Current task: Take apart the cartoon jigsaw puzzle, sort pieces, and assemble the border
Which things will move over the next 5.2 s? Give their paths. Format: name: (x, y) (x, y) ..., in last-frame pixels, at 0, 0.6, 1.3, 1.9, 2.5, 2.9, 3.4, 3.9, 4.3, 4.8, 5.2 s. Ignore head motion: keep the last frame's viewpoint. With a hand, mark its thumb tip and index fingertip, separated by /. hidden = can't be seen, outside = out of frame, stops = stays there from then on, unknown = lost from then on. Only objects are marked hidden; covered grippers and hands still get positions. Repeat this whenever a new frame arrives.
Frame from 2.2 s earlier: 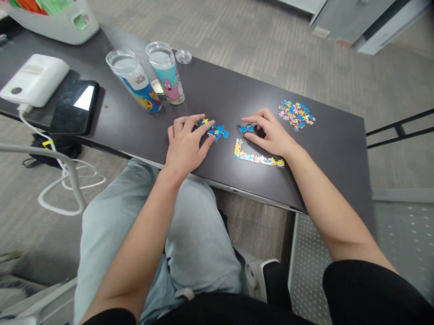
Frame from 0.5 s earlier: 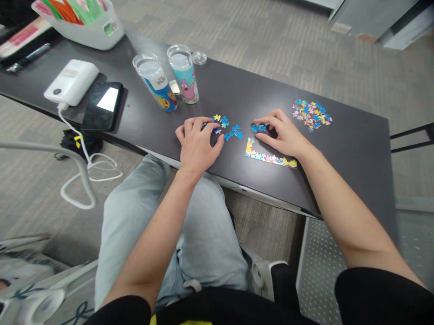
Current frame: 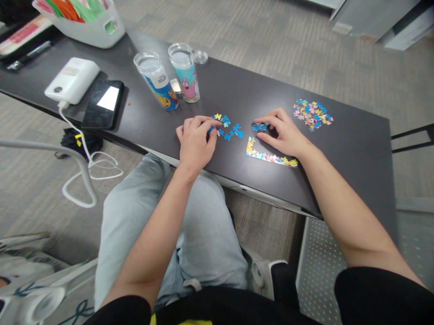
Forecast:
light blue patterned jigsaw piece: hidden hidden (227, 127) (251, 135) stops
left hand: (212, 131)/(224, 128) (226, 131)/(231, 124) (226, 128)/(227, 126) (250, 132)/(253, 129) (250, 131)/(252, 131) (250, 128)/(251, 127) (251, 132)/(250, 132) (245, 128)/(246, 119) (245, 116)/(241, 112) (210, 93)/(203, 99) (220, 113)/(216, 112)
right hand: (257, 136)/(252, 123) (256, 136)/(251, 123) (253, 137)/(251, 124) (252, 131)/(252, 125) (254, 132)/(252, 125) (252, 132)/(254, 123) (252, 132)/(255, 122) (267, 122)/(265, 118) (265, 125)/(261, 123) (264, 126)/(259, 121) (259, 134)/(251, 127)

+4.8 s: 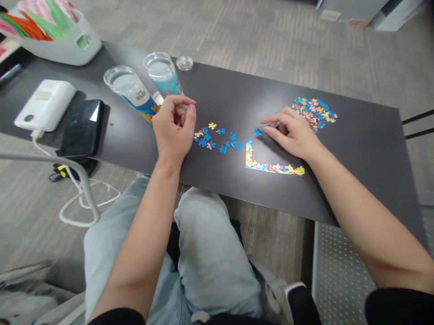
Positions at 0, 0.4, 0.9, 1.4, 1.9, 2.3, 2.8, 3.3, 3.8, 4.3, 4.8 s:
blue jigsaw piece: (258, 133) (254, 132) (250, 130) (244, 130) stops
blue jigsaw piece: hidden hidden (258, 126) (257, 124) (248, 123) stops
left hand: (200, 105)/(193, 112) (214, 124)/(209, 124) (217, 132)/(219, 130) (224, 145)/(226, 144) (199, 97)/(204, 113) (197, 122)/(194, 124) (202, 142)/(201, 137) (199, 140)/(204, 129) (203, 141)/(208, 136) (203, 141)/(206, 135) (207, 124)/(211, 123)
right hand: (263, 132)/(257, 127) (259, 142)/(249, 135) (256, 143)/(247, 139) (257, 139)/(248, 133) (255, 147)/(244, 136) (255, 149)/(242, 137) (256, 148)/(242, 135) stops

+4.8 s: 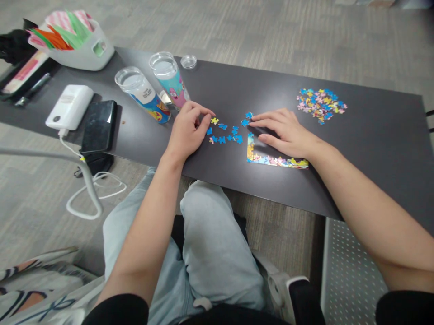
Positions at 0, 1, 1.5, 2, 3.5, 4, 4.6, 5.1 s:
blue jigsaw piece: (249, 116) (249, 116) (249, 116) (249, 116) (249, 116) (249, 116) (256, 118) (265, 123)
blue corner jigsaw piece: hidden hidden (262, 120) (253, 134) stops
left hand: (209, 119)/(214, 118) (214, 125)/(216, 122) (270, 123)/(254, 119) (249, 141)/(244, 125) (213, 120)/(216, 115) (220, 128)/(222, 124) (220, 126)/(219, 126) (219, 126)/(217, 125)
right hand: (256, 138)/(243, 129) (255, 137)/(244, 128) (258, 123)/(253, 114) (253, 128)/(250, 126) (253, 130)/(245, 122) (257, 129)/(252, 123) (259, 127)/(253, 122) (266, 127)/(262, 123)

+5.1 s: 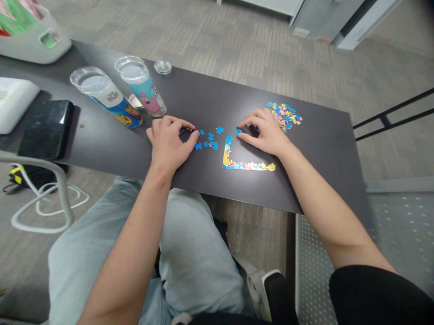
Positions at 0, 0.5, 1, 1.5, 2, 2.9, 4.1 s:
blue jigsaw piece: (239, 132) (241, 137) hidden hidden hidden (250, 138) (250, 138)
blue jigsaw piece: (211, 136) (211, 136) (211, 136) (211, 137) (208, 133) (241, 133) (240, 140)
left hand: (196, 134)/(194, 132) (195, 134)/(194, 132) (190, 131)/(195, 130) (195, 136)/(195, 134) (200, 136)/(201, 134) (193, 123)/(192, 129) (205, 144)/(206, 141)
right hand: (240, 135)/(237, 131) (239, 140)/(240, 137) (228, 146)/(219, 133) (219, 155)/(209, 139) (216, 152)/(209, 139) (238, 131)/(236, 129) (236, 143)/(238, 138)

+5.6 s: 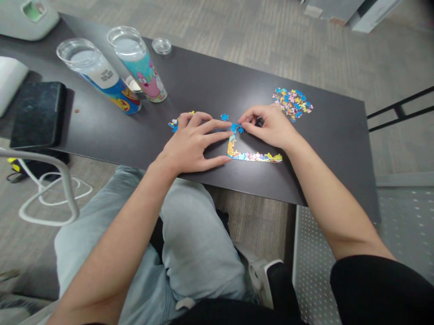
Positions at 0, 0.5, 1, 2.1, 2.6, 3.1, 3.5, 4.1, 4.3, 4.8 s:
blue jigsaw piece: (240, 129) (239, 129) (240, 127) (249, 128) (252, 128) (252, 128) (252, 128) (246, 130) stops
left hand: (228, 159)/(234, 138) (229, 165)/(237, 140) (229, 165)/(236, 140) (230, 165)/(237, 140) (232, 164)/(236, 137) (222, 139)/(218, 119) (221, 138)/(216, 123) stops
right hand: (235, 127)/(238, 127) (238, 134)/(236, 126) (237, 130)/(238, 128) (244, 134)/(249, 128) (252, 118)/(256, 116) (253, 130)/(262, 125) (258, 131)/(264, 124) (243, 134)/(246, 126) stops

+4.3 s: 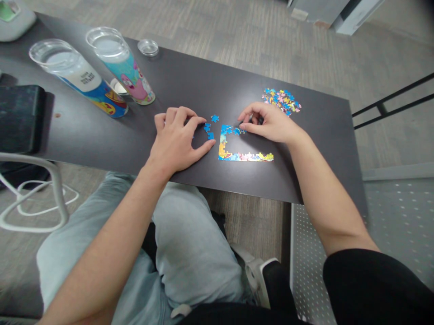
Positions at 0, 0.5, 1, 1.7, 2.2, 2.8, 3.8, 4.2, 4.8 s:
blue jigsaw piece: (215, 118) (215, 118) (215, 118) (215, 118) (215, 118) (218, 120) (232, 130) stops
left hand: (211, 141)/(207, 126) (214, 140)/(206, 127) (213, 142)/(208, 127) (218, 151)/(220, 135) (208, 132)/(206, 121) (212, 122)/(216, 119) (231, 156)/(235, 139) (231, 157)/(234, 137) (203, 131)/(201, 116)
right hand: (235, 133)/(238, 125) (234, 136)/(239, 127) (231, 136)/(237, 128) (230, 138)/(235, 129) (237, 130)/(243, 123) (234, 128)/(238, 120) (231, 134)/(234, 128) (230, 135)/(233, 130) (240, 136)/(248, 129)

